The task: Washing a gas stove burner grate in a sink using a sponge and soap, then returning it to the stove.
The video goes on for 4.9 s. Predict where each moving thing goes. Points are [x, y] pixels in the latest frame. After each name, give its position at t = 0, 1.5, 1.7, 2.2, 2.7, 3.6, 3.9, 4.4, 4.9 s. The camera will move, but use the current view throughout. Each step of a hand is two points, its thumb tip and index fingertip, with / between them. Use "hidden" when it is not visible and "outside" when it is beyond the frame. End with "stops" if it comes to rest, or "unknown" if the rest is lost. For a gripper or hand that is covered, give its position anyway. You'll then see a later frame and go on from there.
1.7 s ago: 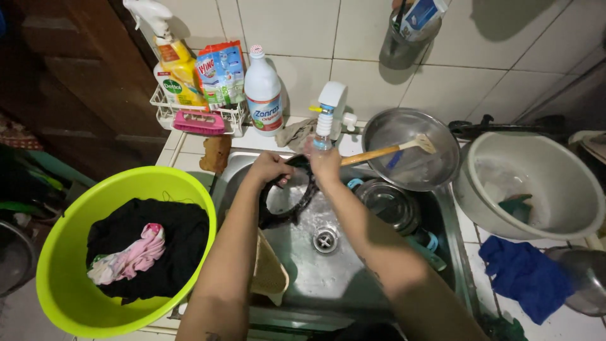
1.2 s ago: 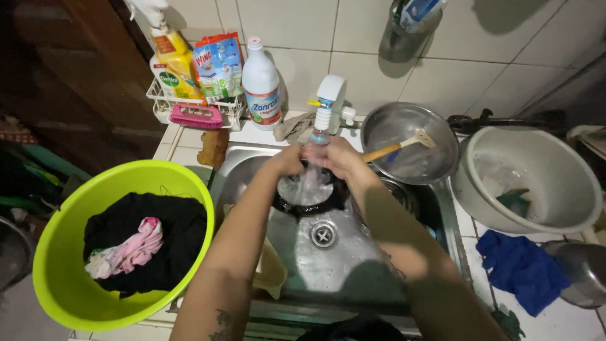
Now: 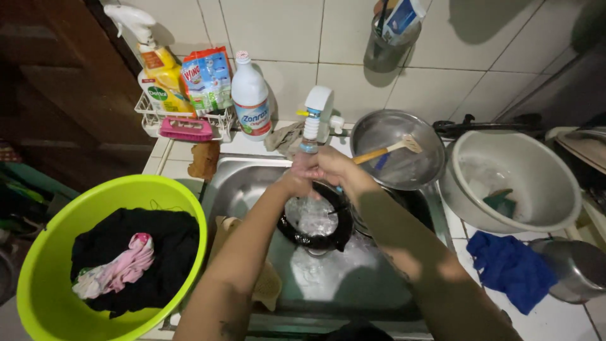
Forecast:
black ring-shaped burner grate: [315, 217] [293, 178] [291, 174] [310, 202] [313, 209] [342, 198] [342, 208] [356, 162] [338, 205]
left hand: [321, 202]/[319, 180] [281, 142]/[281, 156] [270, 136]/[274, 150] [264, 176]/[279, 175] [262, 183]/[278, 183] [300, 168]/[311, 179] [301, 183]/[310, 192] [274, 150]/[296, 156] [288, 189]/[302, 199]
right hand: [302, 161]/[304, 152] [356, 139]/[356, 130] [366, 182]/[366, 173] [361, 223]/[358, 223] [359, 230]/[359, 229] [402, 217]/[371, 224] [387, 225]/[377, 235] [436, 189]/[428, 175] [386, 197]/[393, 201]

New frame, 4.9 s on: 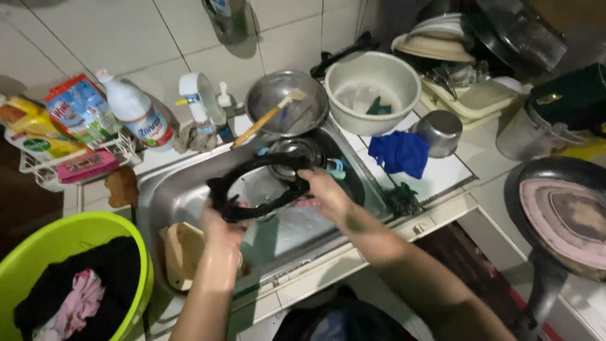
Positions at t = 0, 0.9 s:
black ring-shaped burner grate: [261, 188] [220, 183]
second black burner grate: [343, 54] [341, 38]
left hand: [208, 191]/[225, 195] [215, 182]/[207, 196]
right hand: [298, 165]/[309, 167] [348, 43]/[346, 38]

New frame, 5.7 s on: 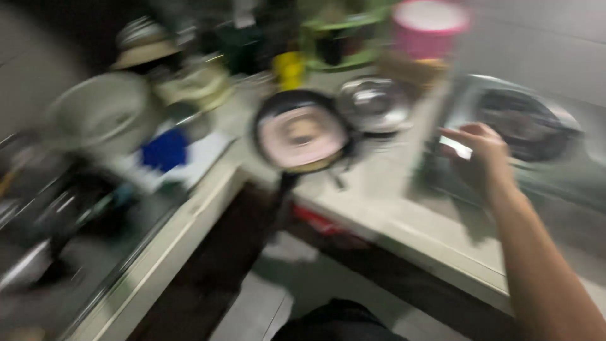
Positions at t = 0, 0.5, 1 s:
left hand: [8, 204]/[17, 201] outside outside
right hand: [444, 146]/[455, 132] [217, 238]/[202, 231] [84, 231]/[89, 227]

